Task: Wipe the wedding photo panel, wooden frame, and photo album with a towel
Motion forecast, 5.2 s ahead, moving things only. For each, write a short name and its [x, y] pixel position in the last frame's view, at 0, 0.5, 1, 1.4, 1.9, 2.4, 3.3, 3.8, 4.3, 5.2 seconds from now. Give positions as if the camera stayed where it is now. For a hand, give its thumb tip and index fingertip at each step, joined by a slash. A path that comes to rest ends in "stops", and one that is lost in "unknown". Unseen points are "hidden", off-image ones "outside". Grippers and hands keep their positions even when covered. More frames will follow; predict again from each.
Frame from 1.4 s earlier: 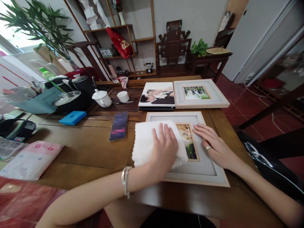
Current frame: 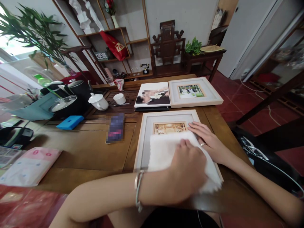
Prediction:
white towel: [181, 161] [168, 142] [171, 117] [139, 121] [158, 122] [139, 145] [139, 147] [143, 133] [141, 175] [137, 165]
left hand: [201, 166]/[194, 149] [177, 136]/[176, 129] [177, 122]/[183, 120] [140, 122]/[153, 116] [166, 122]/[172, 119] [144, 145]/[154, 137] [141, 157]/[155, 139] [143, 139]/[154, 121] [153, 180]/[164, 158] [147, 170]/[158, 151]

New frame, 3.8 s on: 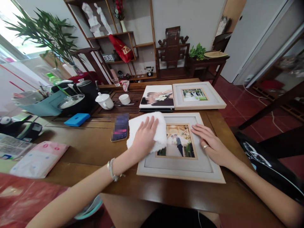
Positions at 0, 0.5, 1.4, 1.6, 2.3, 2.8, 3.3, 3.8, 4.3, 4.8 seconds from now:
white towel: [147, 132] [145, 172] [141, 163] [148, 170] [154, 130] [158, 161] [162, 128] [167, 163] [170, 132] [174, 162]
left hand: [148, 138]/[158, 122] [156, 178]/[167, 158] [151, 168]/[162, 150] [158, 175]/[168, 155] [161, 136]/[169, 124] [168, 157]/[177, 145] [170, 134]/[177, 121] [181, 159]/[183, 147] [182, 135]/[186, 124] [190, 168]/[190, 149]

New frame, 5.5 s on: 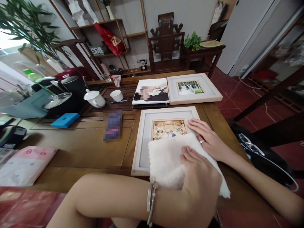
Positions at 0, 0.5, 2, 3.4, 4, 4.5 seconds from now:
white towel: [185, 165] [165, 123] [136, 162] [144, 117] [146, 165] [148, 120]
left hand: [201, 164]/[196, 150] [176, 118]/[178, 117] [139, 174]/[155, 148] [146, 119]/[154, 108] [153, 178]/[164, 148] [155, 128]/[162, 111]

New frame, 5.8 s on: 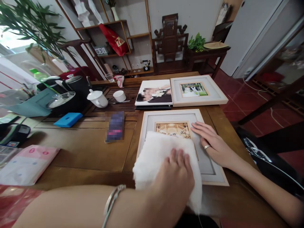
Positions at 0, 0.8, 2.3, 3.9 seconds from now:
white towel: [168, 169] [180, 155] [163, 137] [110, 126]
left hand: [181, 171]/[188, 153] [198, 162]/[199, 149] [175, 139]/[180, 132] [105, 119]/[113, 110]

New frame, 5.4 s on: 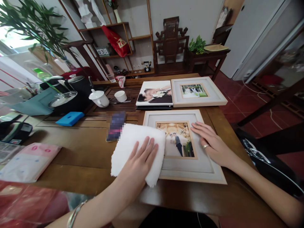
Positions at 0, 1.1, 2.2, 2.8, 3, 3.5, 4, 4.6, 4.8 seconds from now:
white towel: [139, 153] [144, 170] [148, 146] [153, 157] [160, 178] [165, 118] [173, 171] [177, 162] [186, 168]
left hand: [137, 170]/[159, 145] [151, 175]/[160, 152] [152, 149]/[161, 132] [167, 171]/[176, 149] [177, 183]/[183, 162] [174, 118]/[178, 109] [191, 171]/[193, 154] [197, 164]/[195, 150] [208, 173]/[203, 158]

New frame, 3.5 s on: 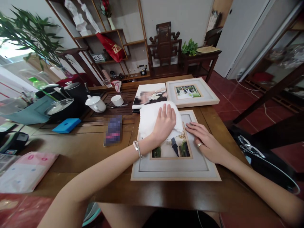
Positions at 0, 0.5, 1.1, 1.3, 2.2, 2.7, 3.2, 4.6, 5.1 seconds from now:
white towel: [160, 120] [169, 171] [173, 163] [182, 168] [172, 118] [147, 166] [142, 125] [175, 135] [184, 161]
left hand: [169, 119]/[172, 110] [187, 171]/[188, 154] [192, 164]/[190, 149] [203, 172]/[199, 157] [182, 119]/[186, 116] [160, 166]/[166, 158] [145, 127]/[154, 118] [186, 137]/[190, 123] [177, 165]/[197, 153]
right hand: [195, 138]/[183, 129] [195, 138]/[183, 129] [195, 138]/[184, 130] [196, 138]/[184, 130] [195, 138]/[183, 129] [195, 138]/[183, 129] [195, 138]/[183, 130] [196, 136]/[189, 129] [206, 128]/[199, 125]

